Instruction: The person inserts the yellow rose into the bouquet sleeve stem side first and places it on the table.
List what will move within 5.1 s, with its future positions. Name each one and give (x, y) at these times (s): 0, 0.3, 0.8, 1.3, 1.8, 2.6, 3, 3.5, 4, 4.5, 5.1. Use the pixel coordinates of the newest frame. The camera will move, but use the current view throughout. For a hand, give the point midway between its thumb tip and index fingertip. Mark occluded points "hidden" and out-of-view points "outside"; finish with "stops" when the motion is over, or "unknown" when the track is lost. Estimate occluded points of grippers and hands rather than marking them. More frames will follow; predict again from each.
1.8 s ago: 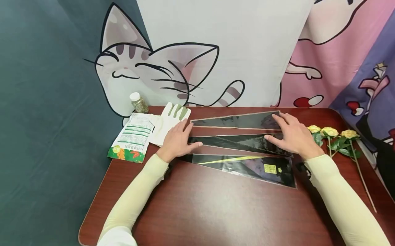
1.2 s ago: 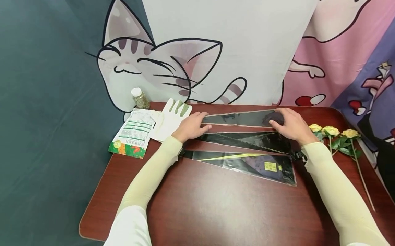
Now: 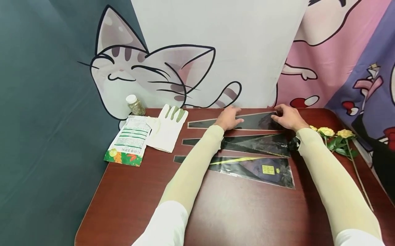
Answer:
black and clear bouquet sleeve: (248, 122) (254, 121) (253, 121) (254, 121) (255, 122) (255, 120) (256, 121) (232, 123) (231, 122) stops
left hand: (243, 115) (251, 119) (250, 121) (251, 121) (251, 121) (251, 121) (254, 119) (269, 116) (269, 112) (265, 112) (268, 112)
right hand: (274, 112) (275, 112) (272, 114) (274, 115) (278, 113) (279, 113) (278, 112) (278, 111) (270, 114) (265, 117) (270, 114)

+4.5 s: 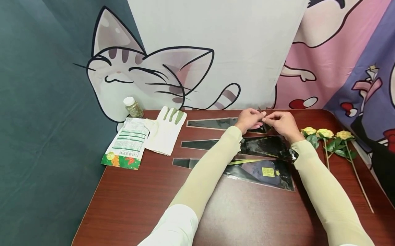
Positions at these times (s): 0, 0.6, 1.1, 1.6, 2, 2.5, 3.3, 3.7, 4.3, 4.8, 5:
yellow rose: (314, 141) (314, 141) (314, 141) (314, 141) (314, 141) (314, 141) (314, 141) (314, 141) (314, 141) (309, 137) (309, 131)
left hand: (264, 114) (268, 114) (269, 116) (271, 118) stops
right hand: (264, 119) (269, 116) (272, 120) (275, 123) (280, 120) (292, 119) (316, 144) (321, 160) (317, 174) (317, 173) (316, 167)

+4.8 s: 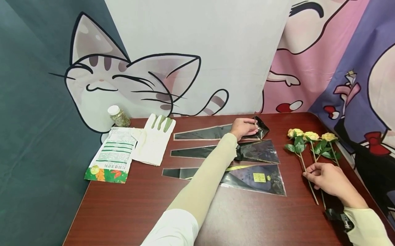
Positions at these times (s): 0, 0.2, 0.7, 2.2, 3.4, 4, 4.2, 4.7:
yellow rose: (301, 156) (301, 151) (294, 137) (286, 106) (290, 109) (285, 112) stops
right hand: (306, 176) (304, 170) (290, 152) (276, 115) (280, 113) (274, 117) (275, 116) (275, 113)

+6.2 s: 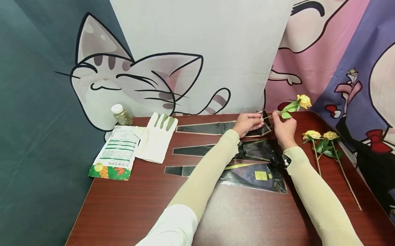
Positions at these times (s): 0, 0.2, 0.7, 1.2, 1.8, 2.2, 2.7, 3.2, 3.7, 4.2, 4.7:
yellow rose: (281, 112) (281, 111) (279, 112) (280, 111) (278, 112) (276, 113) (276, 112) (275, 111) (273, 112) stops

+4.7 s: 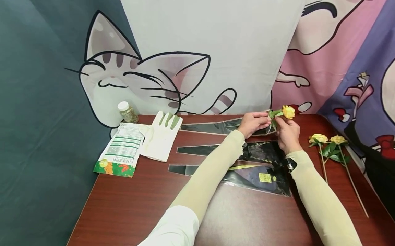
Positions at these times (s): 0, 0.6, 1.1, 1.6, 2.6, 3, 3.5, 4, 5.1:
yellow rose: (277, 114) (278, 117) (278, 118) (279, 118) (280, 122) (276, 123) (273, 128) (271, 130) (258, 132)
right hand: (277, 115) (276, 118) (273, 119) (280, 115) (276, 117) (274, 120) (272, 122) (273, 121) (278, 123)

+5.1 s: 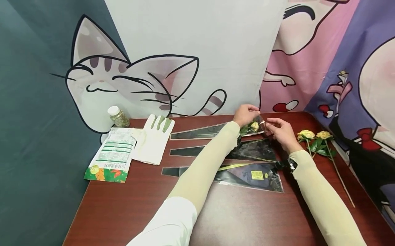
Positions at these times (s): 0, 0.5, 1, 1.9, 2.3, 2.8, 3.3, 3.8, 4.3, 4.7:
yellow rose: (245, 130) (241, 128) (240, 127) (235, 133) stops
black and clear bouquet sleeve: (242, 150) (242, 150) (242, 150) (242, 150) (242, 150) (242, 150) (218, 150) stops
left hand: (260, 112) (248, 119) (246, 119) (250, 113) (250, 127) (254, 145) stops
right hand: (267, 122) (266, 128) (265, 133) (271, 130) (269, 135) (268, 141) (269, 143) (268, 143) (270, 142) (271, 147)

